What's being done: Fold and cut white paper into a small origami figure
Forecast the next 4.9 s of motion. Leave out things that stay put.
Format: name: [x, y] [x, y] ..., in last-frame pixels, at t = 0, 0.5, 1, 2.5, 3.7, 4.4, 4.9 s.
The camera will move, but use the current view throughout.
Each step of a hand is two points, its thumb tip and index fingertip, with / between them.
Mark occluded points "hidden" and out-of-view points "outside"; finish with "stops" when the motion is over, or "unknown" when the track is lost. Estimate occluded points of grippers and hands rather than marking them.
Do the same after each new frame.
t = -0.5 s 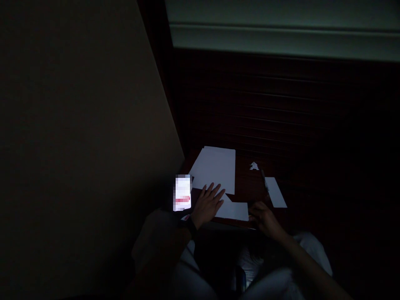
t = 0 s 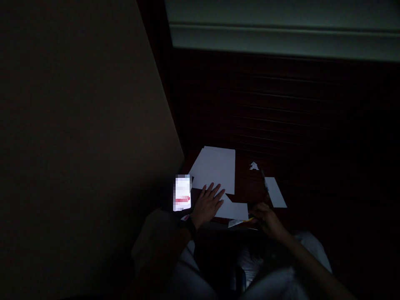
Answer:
folded white paper sheet: [225, 208] [225, 206] [226, 213] [231, 199] stops
yellow utility knife: [249, 221] [254, 220] [264, 206] [249, 210] [247, 212] [248, 216] [247, 215]
right hand: [255, 219]/[247, 215] [263, 223]/[254, 217] [269, 212]/[266, 204] [254, 214]/[251, 208] [252, 216]/[246, 207] [256, 221]/[248, 211] [254, 220]/[247, 211]

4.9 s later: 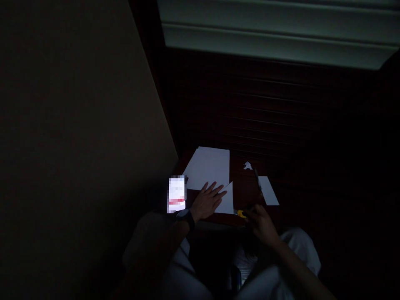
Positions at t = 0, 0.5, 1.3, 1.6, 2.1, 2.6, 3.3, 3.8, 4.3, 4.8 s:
folded white paper sheet: [225, 201] [225, 202] [223, 201] [224, 204] [225, 203] [211, 185] [200, 192] [201, 196] [203, 197] [226, 201]
yellow utility knife: [242, 215] [239, 217] [250, 206] [246, 199] [246, 198] [261, 211] stops
white paper strip: hidden hidden hidden hidden hidden [215, 209] [221, 208] [267, 178] [266, 188] [270, 192]
left hand: [221, 201]/[228, 193] [221, 201]/[228, 193] [220, 208]/[215, 194] [220, 214]/[213, 199] [222, 215]/[218, 200] [212, 199]/[208, 190] [200, 208]/[196, 201] [202, 208]/[199, 203] [203, 210]/[201, 206] [221, 219]/[220, 209]
right hand: [248, 219]/[242, 211] [245, 222]/[238, 213] [255, 213]/[251, 205] [252, 207]/[250, 198] [254, 208]/[252, 198] [226, 213]/[225, 200] [227, 211]/[229, 205] [272, 187]/[270, 190] [271, 193]/[273, 197] [236, 198]/[231, 194]

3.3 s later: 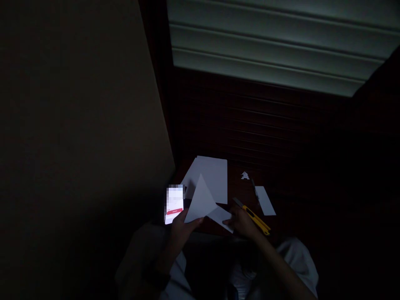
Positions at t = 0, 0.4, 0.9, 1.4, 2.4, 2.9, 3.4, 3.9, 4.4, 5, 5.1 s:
folded white paper sheet: [201, 202] [201, 205] [203, 207] [227, 210] [235, 203] [235, 202] [228, 199] [232, 205] [235, 208] [226, 210] [225, 209]
white paper strip: [221, 217] [265, 188] [263, 197] [266, 200] stops
left hand: [201, 218]/[197, 211] [203, 218]/[199, 214] [204, 220]/[201, 216] [222, 229]/[221, 218] [227, 212]/[225, 213] [228, 212]/[227, 212] [225, 214]/[222, 211] [232, 225]/[225, 197] [233, 227]/[229, 205] [221, 209]/[220, 206] [217, 208]/[216, 205]
right hand: [227, 221]/[228, 215] [269, 196]/[267, 200] [269, 202]/[270, 206] [237, 207]/[232, 203] [239, 213]/[238, 207] [238, 219]/[241, 210] [246, 210]/[240, 213] [238, 213]/[238, 218] [240, 216]/[240, 218] [241, 218]/[240, 219] [244, 217]/[244, 220]

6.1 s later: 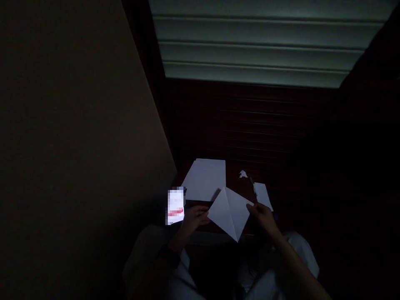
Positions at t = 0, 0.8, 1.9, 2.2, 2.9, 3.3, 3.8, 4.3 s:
folded white paper sheet: [230, 212] [218, 200] [220, 220] [222, 213] [226, 203] [236, 210] [232, 215] [233, 210]
yellow utility knife: hidden [243, 206] [260, 205] stops
left hand: [210, 212]/[208, 209] [209, 206]/[208, 205] [205, 212]/[208, 212] [206, 215]/[208, 212] [214, 216]/[214, 219] [230, 232]/[228, 227] [223, 205]/[222, 204] [224, 207]/[220, 206]
right hand: [250, 206]/[253, 213] [249, 211]/[248, 208] [238, 222]/[232, 214] [239, 213]/[236, 214] [242, 206]/[243, 197] [240, 207]/[237, 203] [235, 211]/[231, 206] [234, 213]/[234, 205]

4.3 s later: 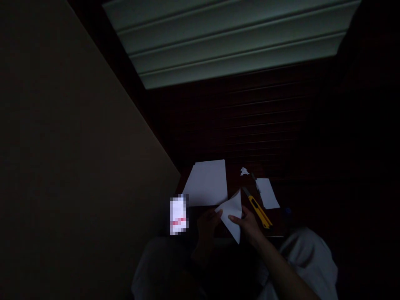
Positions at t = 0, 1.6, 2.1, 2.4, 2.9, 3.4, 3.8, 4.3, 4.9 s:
folded white paper sheet: [233, 214] [224, 219] [226, 228] [224, 210] [225, 217] [236, 215] [238, 215] [236, 219] [235, 221]
left hand: [222, 212]/[219, 211] [209, 212]/[205, 214] [207, 214]/[209, 210] [210, 208]/[211, 204] [221, 218]/[216, 215] [229, 214]/[225, 208] [229, 214]/[226, 209] [226, 213]/[226, 207] [224, 213]/[225, 207]
right hand: [232, 217]/[234, 208] [239, 219]/[236, 215] [243, 220]/[241, 216] [242, 216]/[238, 211] [240, 217]/[236, 204] [236, 215]/[238, 206] [235, 218]/[238, 207] [235, 212]/[237, 203] [234, 210]/[237, 203]

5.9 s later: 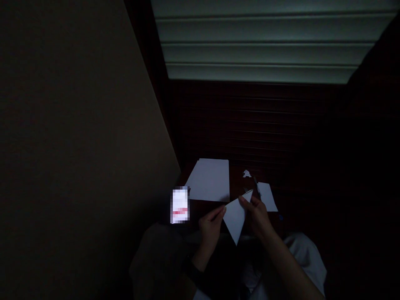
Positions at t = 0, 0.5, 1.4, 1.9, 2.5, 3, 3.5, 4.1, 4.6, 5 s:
folded white paper sheet: [236, 216] [234, 223] [232, 226] [231, 228] [233, 229] [233, 229] [231, 229] [231, 229] [230, 228] [231, 231]
left hand: [225, 211]/[224, 207] [227, 211]/[226, 200] [226, 213]/[229, 205] [230, 210]/[231, 202] [229, 213]/[232, 203] [229, 212]/[231, 204] [227, 211]/[229, 203] stops
right hand: [242, 199]/[241, 197] [237, 200]/[236, 199] [238, 195]/[240, 199] [234, 196]/[238, 200] [234, 196]/[238, 201] [233, 196]/[235, 200] [234, 195]/[234, 196] [234, 193]/[235, 196] [232, 197]/[233, 196] [232, 197]/[235, 200]

